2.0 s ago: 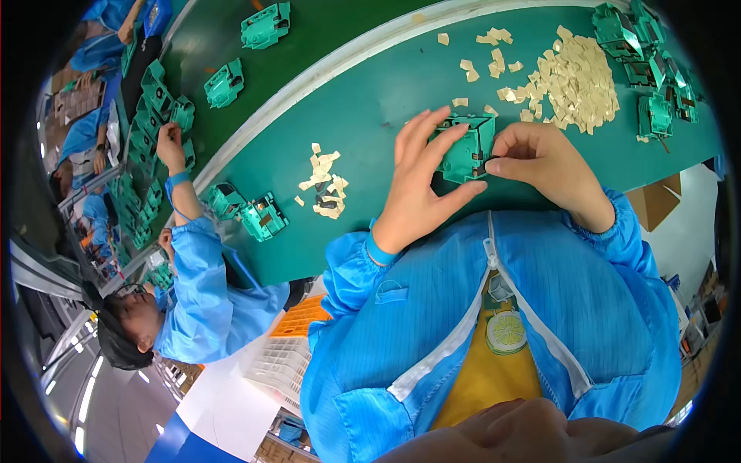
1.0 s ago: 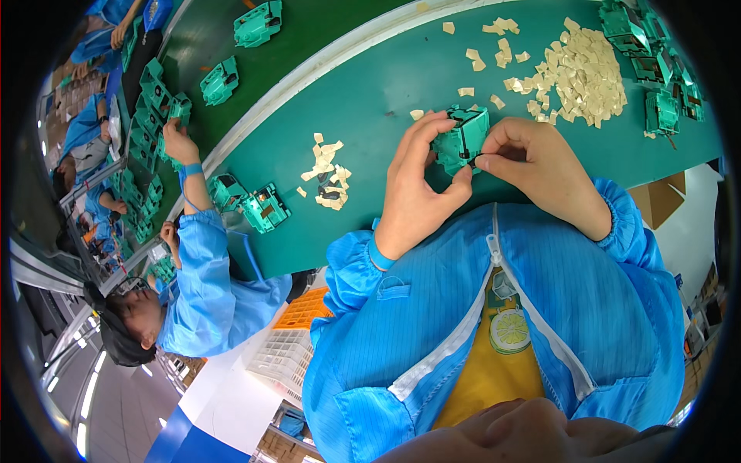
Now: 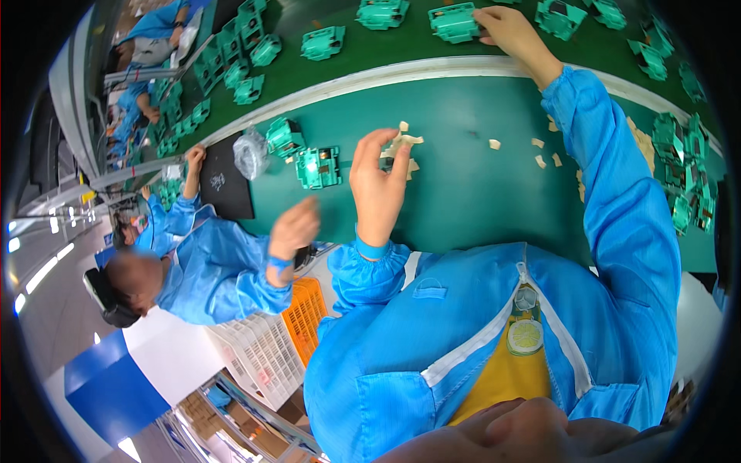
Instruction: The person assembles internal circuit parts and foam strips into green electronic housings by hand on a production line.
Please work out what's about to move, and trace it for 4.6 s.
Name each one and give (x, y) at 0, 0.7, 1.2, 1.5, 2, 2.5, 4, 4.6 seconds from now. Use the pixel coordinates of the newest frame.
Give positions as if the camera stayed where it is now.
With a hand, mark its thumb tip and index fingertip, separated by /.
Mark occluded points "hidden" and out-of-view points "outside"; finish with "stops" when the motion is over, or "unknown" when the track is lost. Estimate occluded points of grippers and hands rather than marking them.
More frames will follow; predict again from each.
small circuit part with black foam strip: hidden (431, 167) (528, 168) (549, 170) (551, 177) (576, 179) (591, 176) (576, 170)
left hand: (403, 146)/(394, 135) (425, 172)/(421, 173) (512, 161)/(513, 155) (538, 173)/(542, 166) (537, 182)/(541, 176) (564, 185)/(567, 177) (585, 149)/(586, 140) (566, 179)/(568, 169)
right hand: (465, 14)/(468, 18) (484, 171)/(483, 160) (528, 176)/(523, 174) (551, 177)/(546, 172) (556, 183)/(555, 180) (579, 188)/(578, 183) (597, 186)/(597, 185) (584, 181)/(585, 175)

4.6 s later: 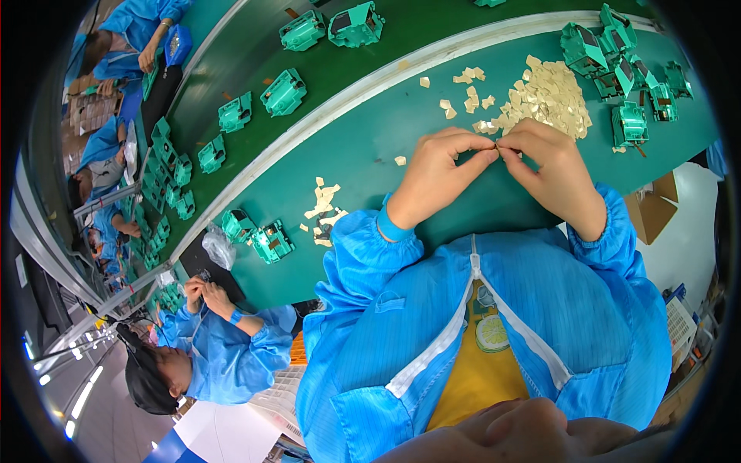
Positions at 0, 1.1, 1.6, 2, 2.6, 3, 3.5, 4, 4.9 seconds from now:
green plastic housing: (355, 25) (355, 25) (327, 46) (412, 174) (428, 159) (427, 156) (427, 153) (432, 156) (442, 163)
small circuit part with black foam strip: (497, 145) (465, 143) (415, 109) (370, 85) (481, 169) (480, 165) (478, 163) (477, 165) (466, 175)
left hand: (490, 157)/(490, 146) (449, 148)/(445, 145) (384, 168)/(376, 163) (440, 189)/(436, 151) (460, 186)/(453, 143) (459, 183)/(450, 141) (460, 177)/(451, 141) unknown
right hand: (508, 152)/(507, 145) (470, 126)/(489, 140) (345, 31)/outside (410, 120)/(384, 87) (482, 172)/(492, 169) (476, 169)/(487, 169) (474, 167)/(484, 167) stops

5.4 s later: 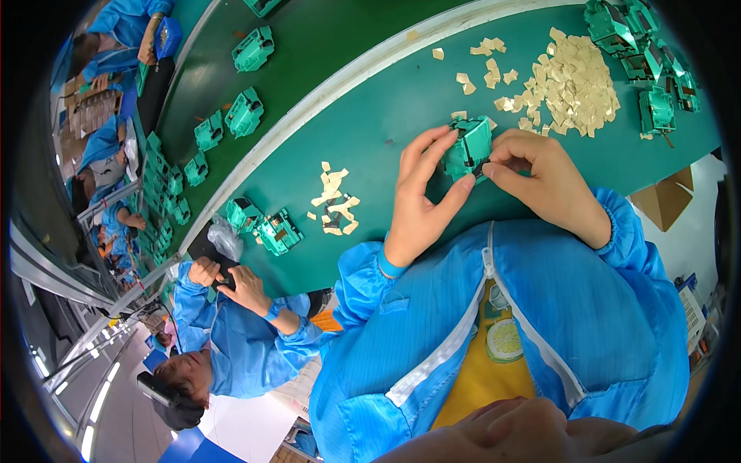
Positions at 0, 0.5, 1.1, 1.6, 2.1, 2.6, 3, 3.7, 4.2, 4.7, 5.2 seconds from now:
green plastic housing: (468, 148) (463, 150) (462, 153) (362, 47) (271, 65) stops
small circuit part with black foam strip: hidden hidden hidden hidden hidden hidden (327, 172) (371, 191) (482, 154) (509, 145) (537, 134)
left hand: (468, 186)/(452, 133) (462, 184)/(453, 134) (459, 182)/(451, 134) (388, 58)/(365, 28) (437, 179)/(428, 153) (349, 173)/(342, 171) (330, 179)/(326, 180) (358, 195)/(355, 186) (474, 162)/(481, 146) (493, 155)/(500, 146) (525, 142)/(537, 132)
right hand: (489, 172)/(498, 173) (486, 175)/(497, 176) (483, 164)/(496, 148) (515, 99)/(514, 83) (510, 133)/(509, 135) (473, 159)/(474, 157) (463, 170)/(465, 166) (372, 202)/(373, 188) (492, 155)/(480, 145) (512, 153)/(508, 149) (542, 140)/(537, 134)

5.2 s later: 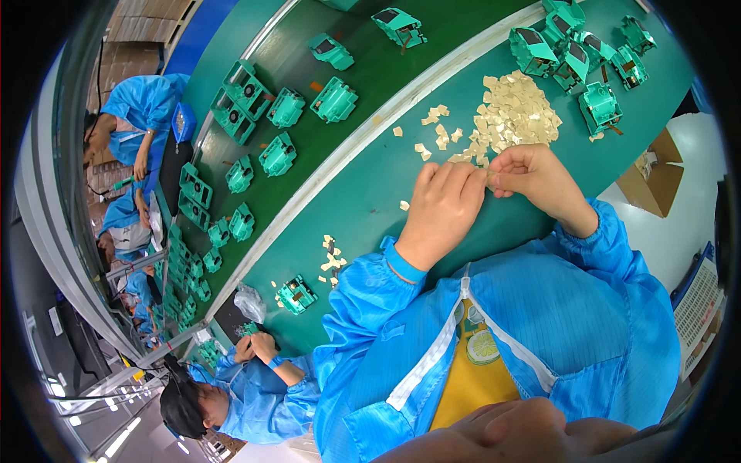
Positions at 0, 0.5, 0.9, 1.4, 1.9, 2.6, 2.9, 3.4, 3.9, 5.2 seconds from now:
green plastic housing: (333, 100) (333, 100) (333, 100) (333, 100) (333, 100) (333, 100) (309, 128) (364, 208) (359, 193) (415, 195)
small circuit part with black foam strip: (486, 176) (506, 162) (500, 163) (484, 175) (447, 171) (389, 190) (377, 179) (350, 156) (350, 126) (463, 167)
left hand: (477, 186)/(482, 175) (469, 132)/(466, 124) (490, 164)/(488, 158) (477, 182)/(476, 176) (448, 181)/(446, 176) (396, 204)/(387, 200) (388, 216)/(379, 214) (392, 216)/(360, 196) (358, 204)/(339, 184) (442, 216)/(415, 181)
right hand: (492, 179)/(489, 175) (512, 162)/(504, 156) (507, 157)/(507, 153) (493, 174)/(494, 170) (513, 102)/(517, 100) (377, 162)/(398, 167) (333, 126)/(290, 105) (408, 206)/(344, 158) (401, 199)/(349, 125) (466, 163)/(464, 161)

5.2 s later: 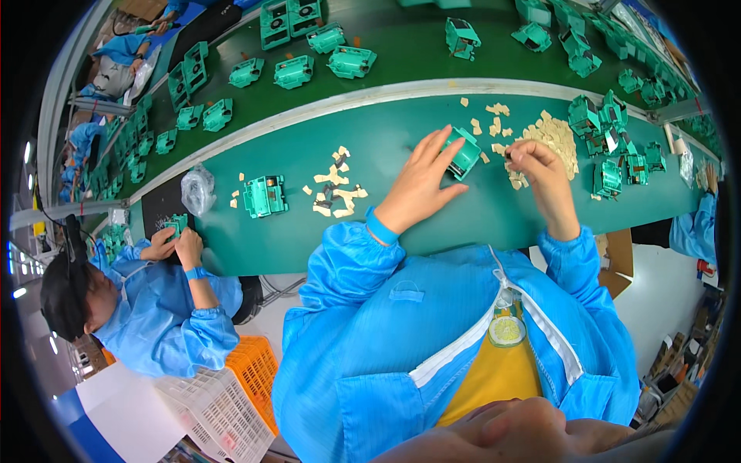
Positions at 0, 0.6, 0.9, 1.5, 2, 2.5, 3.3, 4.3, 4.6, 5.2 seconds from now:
green plastic housing: (461, 153) (438, 176) (443, 177) stops
small circuit part with black foam strip: (508, 155) (485, 165) (473, 177) (475, 190) (474, 189) (474, 189) (471, 189) (466, 184) stops
left hand: (461, 188)/(461, 145) (435, 150)/(420, 135) (453, 198)/(457, 163) (450, 198)/(462, 171) (450, 197)/(463, 173) (451, 196)/(464, 172) (448, 195)/(462, 174) (448, 192)/(461, 172) (447, 191)/(460, 171) (454, 201)/(459, 170)
right hand: (515, 153)/(509, 152) (491, 163)/(491, 167) (477, 176)/(482, 175) (475, 196)/(482, 189) (469, 196)/(477, 190) (467, 195)/(475, 191) (464, 196)/(473, 192) (466, 187)/(474, 190) (467, 185)/(474, 188) (467, 180)/(469, 184)

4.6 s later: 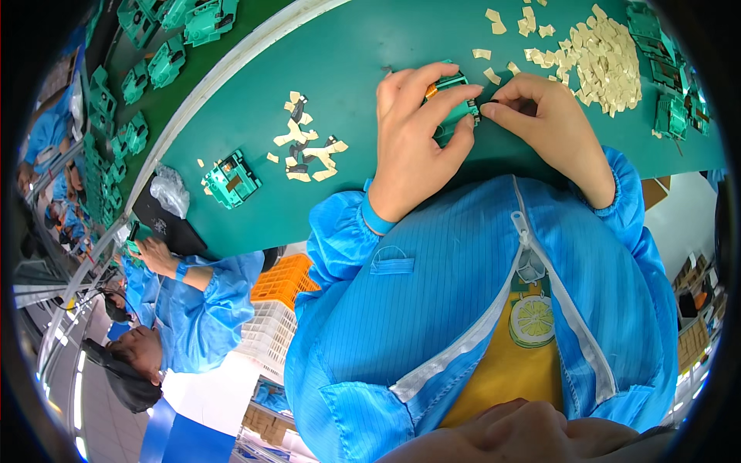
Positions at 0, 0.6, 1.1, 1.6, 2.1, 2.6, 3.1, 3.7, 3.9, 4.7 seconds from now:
green plastic housing: (453, 104) (459, 113) (454, 102) (452, 103) (453, 104) (422, 74) outside outside stops
green plastic housing: outside outside outside outside outside outside outside (424, 79) (470, 94) (478, 120)
small circuit part with black foam strip: (485, 106) (483, 118) (468, 125) (460, 124) (460, 122) hidden hidden hidden hidden hidden
small circuit part with black foam strip: hidden hidden hidden hidden hidden hidden hidden (335, 143) (338, 139) (349, 130)
left hand: (461, 121)/(476, 93) (472, 139)/(475, 97) (454, 144)/(454, 106) (447, 141)/(444, 107) (443, 137)/(445, 106) (458, 108)/(446, 69) (302, 154)/(285, 144) (330, 150)/(318, 144) (334, 146)/(319, 142) (330, 120)/(335, 116)
right hand: (490, 109)/(499, 109) (490, 111)/(494, 114) (479, 123)/(485, 126) (472, 127)/(479, 127) (467, 122)/(493, 107) (458, 87)/(468, 63) outside (448, 68)/(430, 30) (501, 92)/(494, 60) (354, 150)/(362, 135)

